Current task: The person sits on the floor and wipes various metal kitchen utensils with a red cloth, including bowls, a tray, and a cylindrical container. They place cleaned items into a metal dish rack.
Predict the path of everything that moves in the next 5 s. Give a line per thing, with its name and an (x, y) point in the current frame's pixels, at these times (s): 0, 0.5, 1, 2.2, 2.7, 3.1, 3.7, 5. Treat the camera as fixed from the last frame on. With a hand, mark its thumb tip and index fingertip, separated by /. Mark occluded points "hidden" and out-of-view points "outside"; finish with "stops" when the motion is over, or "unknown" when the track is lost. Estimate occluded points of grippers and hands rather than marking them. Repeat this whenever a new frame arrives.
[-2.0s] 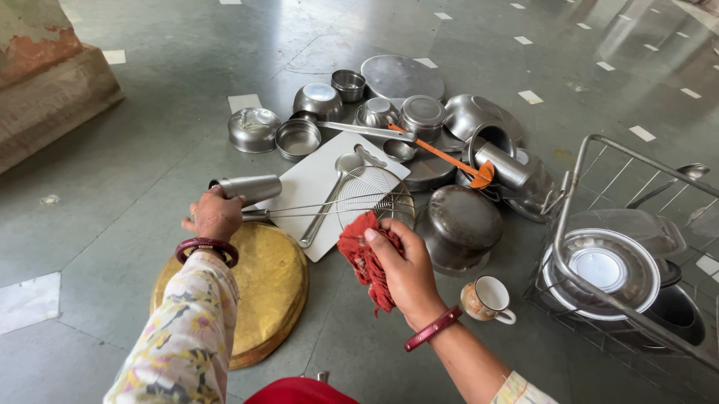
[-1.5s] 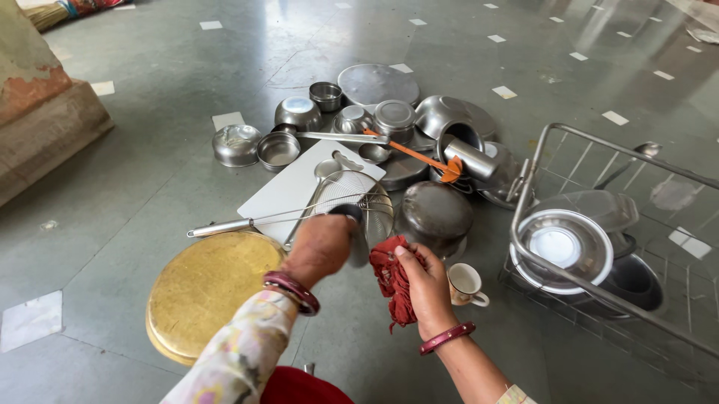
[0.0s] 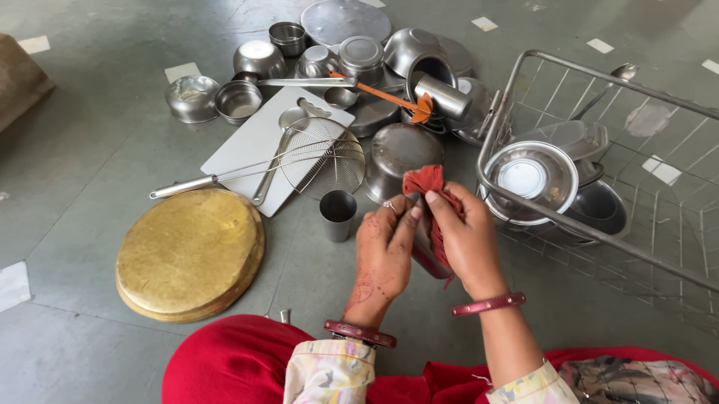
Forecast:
red cloth: (430, 196) (425, 196) (450, 244) (385, 207) (417, 245) (374, 212) (405, 242) (398, 209)
steel tumbler: (425, 238) (415, 229) (418, 256) hidden (381, 236) (376, 230) (371, 221) (390, 243)
left hand: (416, 209)/(415, 215) (415, 212)/(422, 223) (419, 204)/(400, 207) (373, 208)/(394, 193) (342, 203)/(384, 196) (353, 202)/(376, 192) (364, 202)/(355, 206) (374, 216)/(401, 204)
right hand: (428, 192)/(421, 191) (429, 212)/(432, 194) (448, 236)/(447, 223) (383, 234)/(388, 195) (411, 228)/(407, 224) (377, 235)/(378, 193) (402, 258)/(401, 234) (400, 227)/(407, 190)

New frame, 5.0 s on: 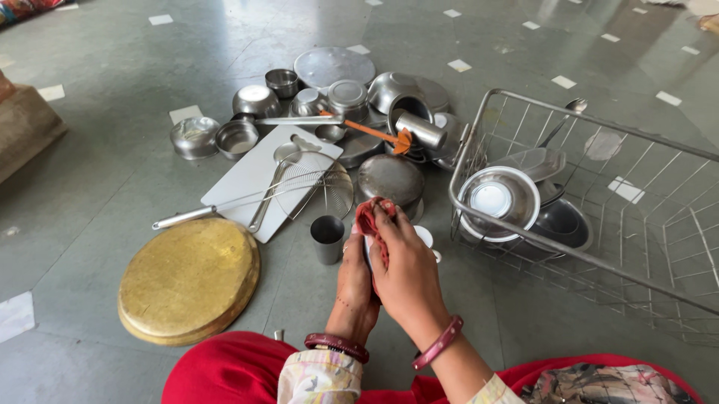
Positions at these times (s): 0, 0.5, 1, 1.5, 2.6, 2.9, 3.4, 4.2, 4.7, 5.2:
red cloth: (371, 222) (393, 303) (487, 202) (430, 266) (396, 280) (403, 242) (398, 252) (393, 260) (412, 272) (451, 273)
steel tumbler: (370, 256) (366, 244) (418, 252) (413, 260) (377, 248) (365, 222) (363, 231) (359, 239) (351, 237) (421, 256)
left hand: (353, 231)/(379, 221) (330, 231)/(367, 225) (422, 277)/(408, 229) (423, 282)/(420, 236) (378, 223)/(361, 223) (361, 206)/(357, 200) (374, 210)/(351, 209) (361, 217)/(350, 221) (323, 217)/(323, 217) (391, 231)/(405, 235)
right hand: (372, 238)/(378, 207) (396, 250)/(394, 250) (530, 169)/(513, 169) (413, 280)/(413, 270) (382, 292)/(393, 288) (382, 246)/(380, 225) (376, 272)/(379, 255) (369, 276)/(378, 260) (392, 274)/(409, 246) (427, 292)/(434, 265)

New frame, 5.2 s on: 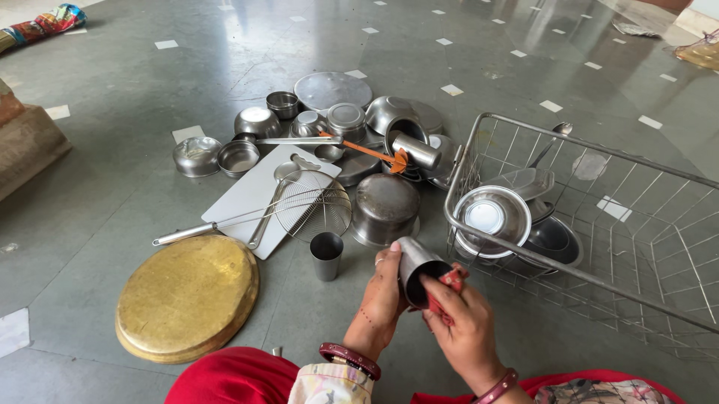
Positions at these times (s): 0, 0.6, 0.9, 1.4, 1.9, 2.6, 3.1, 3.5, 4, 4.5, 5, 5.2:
red cloth: (449, 287) (538, 265) (494, 258) (383, 288) (400, 277) (379, 270) (376, 276) (385, 274) (387, 256) (411, 295) (406, 299) (410, 311)
steel tumbler: (420, 270) (533, 229) (535, 234) stops
steel tumbler: (326, 256) (326, 256) (326, 256) (323, 254) (374, 268) (372, 292) (359, 268) (361, 274) (377, 265) (384, 277) (392, 299) (387, 295)
left hand: (391, 246)/(404, 251) (420, 249)/(423, 235) (377, 262)/(356, 238) (356, 278)/(345, 265) (362, 257)/(362, 250) (352, 230)/(354, 238) (336, 225)/(337, 250) (284, 236)/(308, 245) (381, 233)/(381, 257) (360, 227)/(360, 249) (377, 237)/(355, 260) (354, 225)/(346, 244)
right hand: (426, 306)/(433, 280) (524, 245)/(538, 241) (485, 245)/(494, 233) (388, 260)/(385, 259) (401, 249)/(400, 246) (360, 284)/(366, 237) (366, 311)/(372, 250) (365, 278)/(363, 241) (380, 284)/(382, 211) (394, 306)/(394, 262) (384, 304)/(381, 268) (392, 314)/(390, 282)

